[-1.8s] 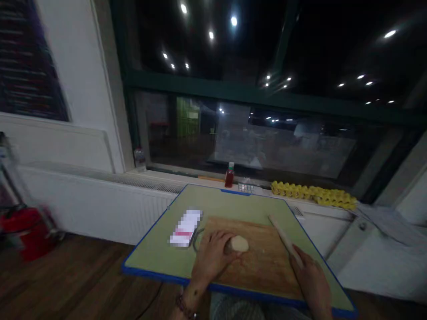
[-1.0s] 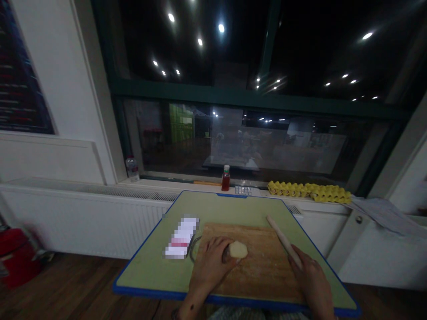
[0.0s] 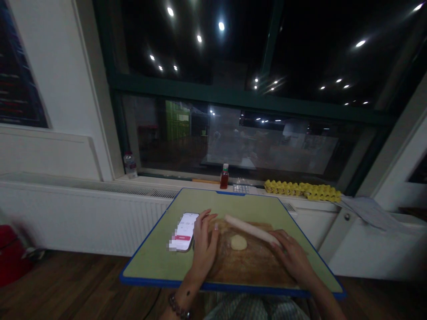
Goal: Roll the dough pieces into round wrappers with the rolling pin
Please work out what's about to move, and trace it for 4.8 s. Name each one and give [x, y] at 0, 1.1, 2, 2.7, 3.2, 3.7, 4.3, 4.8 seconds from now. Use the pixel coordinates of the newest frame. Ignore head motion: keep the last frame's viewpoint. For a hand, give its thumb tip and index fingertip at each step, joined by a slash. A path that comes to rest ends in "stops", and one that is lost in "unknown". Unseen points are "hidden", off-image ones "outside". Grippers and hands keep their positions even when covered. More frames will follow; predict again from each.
wooden rolling pin: [253, 231] [240, 236] [238, 237] [240, 243] [237, 230] [237, 234] [239, 235] [247, 219]
left hand: [214, 226]/[216, 217] [227, 227]/[224, 228] [227, 227]/[226, 227] [227, 234]/[228, 227] [227, 223]/[226, 222] [228, 226]/[228, 221] [234, 243]/[235, 220] [234, 249]/[239, 230]
right hand: [273, 243]/[267, 235] [251, 226]/[248, 226] [255, 231]/[249, 225] [255, 242]/[248, 229] [250, 227]/[245, 222] [252, 231]/[248, 227] [248, 241]/[247, 234] [259, 230]/[254, 227]

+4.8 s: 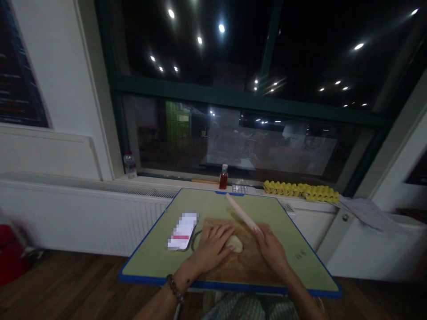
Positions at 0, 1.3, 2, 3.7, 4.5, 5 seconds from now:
wooden rolling pin: [246, 219] [233, 229] [233, 231] [232, 227] [232, 235] [235, 234]
left hand: [232, 248]/[237, 230] [218, 217]/[216, 209] [224, 223]/[223, 216] [226, 217]/[223, 209] [228, 226]/[230, 223] [223, 224]/[226, 218]
right hand: [257, 230]/[252, 227] [244, 234]/[244, 229] [244, 224]/[242, 219] unknown

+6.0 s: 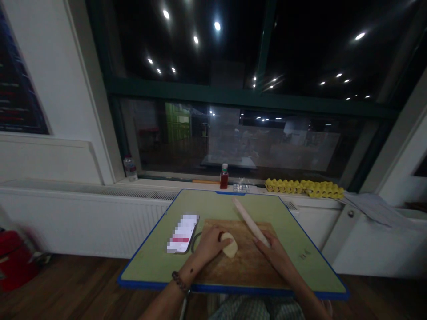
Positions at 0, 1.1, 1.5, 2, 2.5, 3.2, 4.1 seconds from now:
wooden rolling pin: [252, 225] [233, 238] [232, 237] [235, 243] [235, 248] [235, 238] [234, 238]
left hand: [230, 240]/[229, 235] [223, 224]/[220, 223] [222, 225]/[221, 220] [223, 234]/[225, 228] [224, 237]/[225, 228] [224, 230]/[225, 228] [225, 227]/[224, 228]
right hand: [255, 238]/[253, 233] [244, 245]/[239, 235] [248, 230]/[244, 224] [250, 237]/[246, 230] [252, 244]/[244, 234] [248, 233]/[244, 227] unknown

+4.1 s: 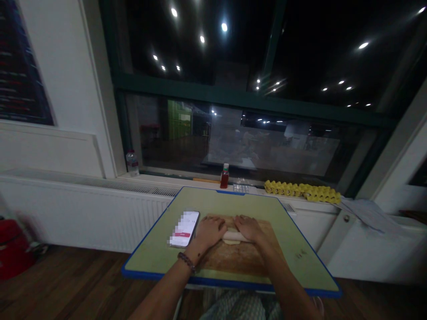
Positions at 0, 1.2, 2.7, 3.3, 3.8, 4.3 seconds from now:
wooden rolling pin: [233, 236] [234, 239] [254, 218] [253, 218] [250, 221] [233, 231]
left hand: [225, 224]/[224, 226] [225, 224]/[225, 222] [235, 234]/[235, 236] [227, 235]/[230, 225] [226, 236]/[223, 227] [227, 237]/[218, 229]

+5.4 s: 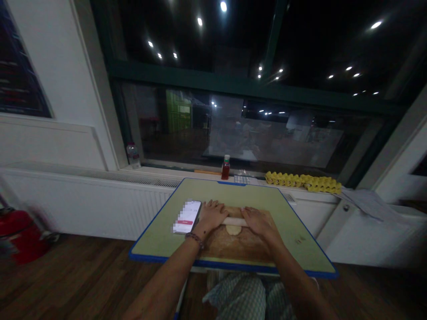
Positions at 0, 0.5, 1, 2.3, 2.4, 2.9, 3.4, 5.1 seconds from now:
wooden rolling pin: [235, 221] [234, 217] [234, 218] [237, 228] [238, 229] [239, 232] [239, 236] [260, 208]
left hand: [225, 212]/[224, 209] [226, 206]/[223, 209] [227, 210]/[227, 212] [228, 220]/[226, 215] [227, 221]/[226, 216] [226, 226]/[227, 217] [225, 232]/[228, 221] [232, 228]/[236, 217]
right hand: [244, 212]/[243, 212] [242, 208]/[242, 209] [245, 209]/[242, 205] [248, 224]/[244, 216] [248, 225]/[243, 218] [251, 229]/[244, 219] [251, 236]/[246, 222] [260, 210]/[257, 215]

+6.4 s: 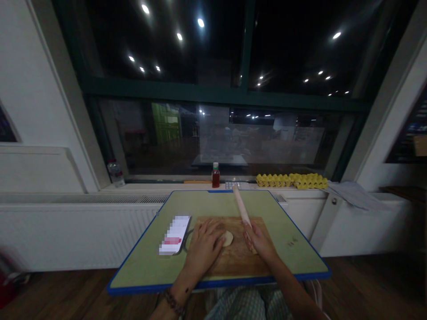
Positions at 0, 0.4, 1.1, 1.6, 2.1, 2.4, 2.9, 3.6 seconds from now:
wooden rolling pin: [245, 219] [244, 218] [245, 218] [243, 219] [244, 219] [237, 215] [224, 235] [226, 235]
left hand: [223, 239]/[226, 233] [226, 249]/[227, 236] [219, 219]/[219, 219] [218, 222]/[220, 221] [235, 254]/[231, 235] [235, 257]/[233, 236] [212, 217]/[212, 211] [216, 223]/[213, 213]
right hand: [244, 222]/[243, 227] [243, 223]/[242, 226] [244, 222]/[243, 226] [243, 224]/[242, 229] [243, 225]/[242, 229] [241, 226]/[239, 226] [234, 242]/[229, 231] [227, 214]/[228, 214]

